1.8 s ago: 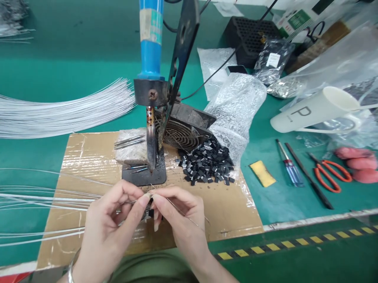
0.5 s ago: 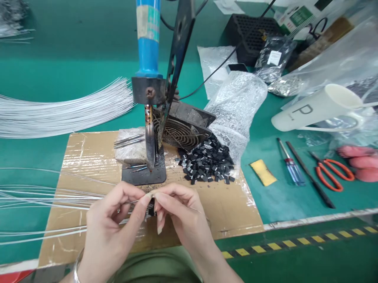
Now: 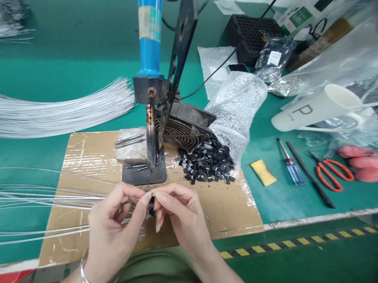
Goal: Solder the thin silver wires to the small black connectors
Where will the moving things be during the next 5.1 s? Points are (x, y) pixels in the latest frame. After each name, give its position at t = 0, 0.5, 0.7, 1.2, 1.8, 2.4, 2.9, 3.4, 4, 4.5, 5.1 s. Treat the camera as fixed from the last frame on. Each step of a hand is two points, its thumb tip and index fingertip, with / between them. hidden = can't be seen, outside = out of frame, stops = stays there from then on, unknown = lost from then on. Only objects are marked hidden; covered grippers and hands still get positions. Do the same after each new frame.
small black connector: hidden hidden hidden hidden hidden hidden hidden hidden (195, 180) (183, 189) (171, 196)
strand of solder wire: (190, 208) (191, 206) (191, 211) (190, 214) (189, 206) (192, 206) (192, 205) (226, 214) (218, 218) (216, 214) (209, 212)
left hand: (147, 197)/(143, 203) (145, 192)/(144, 200) (145, 194)/(144, 201) (145, 195)/(141, 202) (146, 197)/(142, 204) (145, 197)/(142, 202) (145, 197)/(146, 201) (145, 191)/(145, 191) (144, 192)/(146, 193) stops
right hand: (157, 193)/(154, 200) (156, 191)/(151, 196) (155, 192)/(150, 193) (152, 196)/(152, 197) (157, 196)/(153, 199) (157, 195)/(154, 200) (158, 195)/(154, 199) (205, 184)/(187, 188) (199, 181)/(195, 181) (184, 191)/(184, 191) (168, 195)/(172, 192)

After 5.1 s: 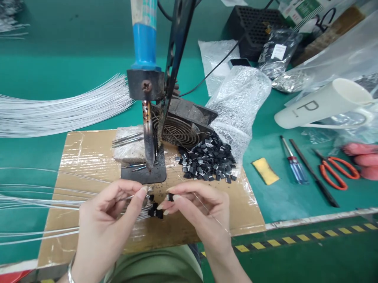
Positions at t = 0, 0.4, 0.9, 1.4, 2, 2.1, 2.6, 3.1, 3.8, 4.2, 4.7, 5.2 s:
bunch of thin silver wires: (62, 204) (64, 204) (65, 204) (65, 200) (65, 193) (66, 191) (67, 185) (65, 184) stops
small black connector: (170, 197) (156, 193) (154, 194) (157, 191) (156, 179) (155, 179) (155, 175) stops
strand of solder wire: (210, 214) (197, 214) (193, 216) (195, 213) (191, 218) (192, 219) (190, 209) (189, 207) (189, 206) (189, 205) (189, 206) (188, 209)
left hand: (143, 192)/(144, 195) (150, 197)/(151, 204) (151, 198)/(152, 208) (150, 193)/(150, 198) (150, 184)/(149, 190) (149, 183)/(149, 187) (147, 177)/(146, 181) (148, 175)/(146, 179) stops
right hand: (167, 195)/(171, 193) (158, 190)/(156, 192) (154, 191)/(152, 197) (184, 192)/(170, 172) (169, 196)/(175, 209) (165, 196)/(172, 207) (164, 188)/(172, 199) (164, 187)/(172, 198) (164, 186)/(172, 198) (162, 188)/(171, 199) (162, 187)/(169, 198) (163, 188)/(169, 201)

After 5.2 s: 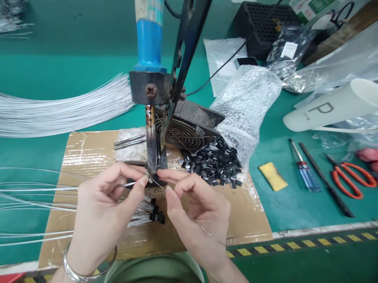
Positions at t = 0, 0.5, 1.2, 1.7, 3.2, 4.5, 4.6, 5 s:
bunch of thin silver wires: (62, 189) (61, 189) (60, 189) (59, 189) (56, 189) stops
strand of solder wire: (191, 218) (191, 218) (190, 219) (190, 220) (186, 224) stops
right hand: (166, 193)/(172, 208) (165, 193)/(171, 208) (163, 195)/(168, 207) (163, 193)/(167, 207) (163, 194)/(164, 207) (162, 195)/(162, 203) stops

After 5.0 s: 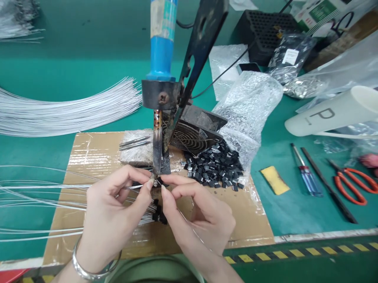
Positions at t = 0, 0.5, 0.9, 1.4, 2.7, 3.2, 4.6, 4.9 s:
bunch of thin silver wires: (65, 186) (65, 187) (67, 194) hidden hidden hidden hidden hidden
small black connector: (159, 182) (159, 182) (162, 191) hidden hidden hidden hidden hidden
strand of solder wire: (189, 224) (189, 225) (211, 216) (246, 213) (240, 208) (248, 214) (191, 237) (196, 229)
bunch of thin silver wires: hidden hidden hidden hidden hidden outside (62, 207) (68, 195)
left hand: (152, 184)/(153, 186) (154, 184)/(153, 188) (151, 190)/(153, 195) (101, 130)/(98, 124) (92, 111)/(91, 115) (70, 193)/(62, 201) (142, 217)/(143, 214) (159, 208)/(155, 225)
right hand: (164, 195)/(166, 203) (165, 194)/(165, 203) (190, 185)/(190, 196) (220, 177)/(221, 186) (215, 180)/(218, 187) (233, 181)/(225, 187) (156, 221)/(160, 235) (169, 204)/(166, 222)

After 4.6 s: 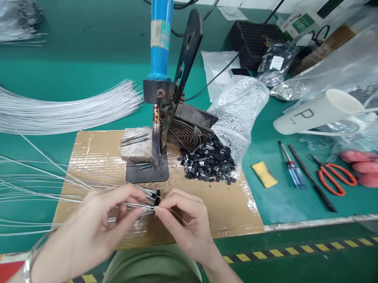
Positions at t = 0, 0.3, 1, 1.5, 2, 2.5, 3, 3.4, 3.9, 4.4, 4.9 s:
strand of solder wire: (187, 223) (191, 216) (191, 205) (191, 201) (192, 199) (192, 198) (192, 198) (191, 202) (191, 202) (192, 201) (189, 202)
bunch of thin silver wires: (68, 197) (74, 185) (76, 188) (75, 188) (74, 186) (75, 186) (74, 186) (74, 188) stops
left hand: (142, 208)/(143, 206) (158, 198)/(154, 214) (154, 191)/(148, 200) (153, 195)/(150, 203) (153, 193)/(148, 205) (154, 195)/(149, 206) (152, 195)/(150, 204) (150, 194)/(150, 201) (150, 195)/(152, 200) (151, 193)/(150, 197) (147, 192)/(147, 200)
right hand: (155, 210)/(159, 223) (167, 194)/(164, 211) (161, 188)/(153, 194) (160, 192)/(157, 198) (161, 195)/(158, 197) (162, 195)/(160, 198) (162, 193)/(158, 198) (164, 189)/(160, 195) (163, 188)/(160, 194) (164, 186)/(159, 191) (158, 191)/(156, 194)

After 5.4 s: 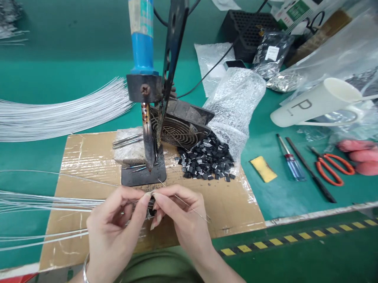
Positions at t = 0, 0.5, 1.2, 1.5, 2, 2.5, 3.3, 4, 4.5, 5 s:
strand of solder wire: (187, 204) (189, 203) (192, 210) (190, 208) (188, 203) (188, 203) (191, 201) (189, 204) (189, 204) (193, 199)
left hand: (146, 197)/(144, 204) (146, 200)/(144, 205) (145, 201)/(143, 206) (144, 200)/(143, 205) (145, 202)/(146, 204) (145, 204)/(146, 205) (146, 204)/(146, 209) (144, 201)/(143, 205) stops
right hand: (155, 196)/(154, 199) (155, 196)/(156, 202) (164, 196)/(155, 198) (156, 199)/(154, 199) (158, 197)/(156, 201) (158, 198)/(156, 202) (158, 199)/(159, 208) (159, 196)/(155, 200) (159, 194)/(156, 202) (157, 195)/(155, 199)

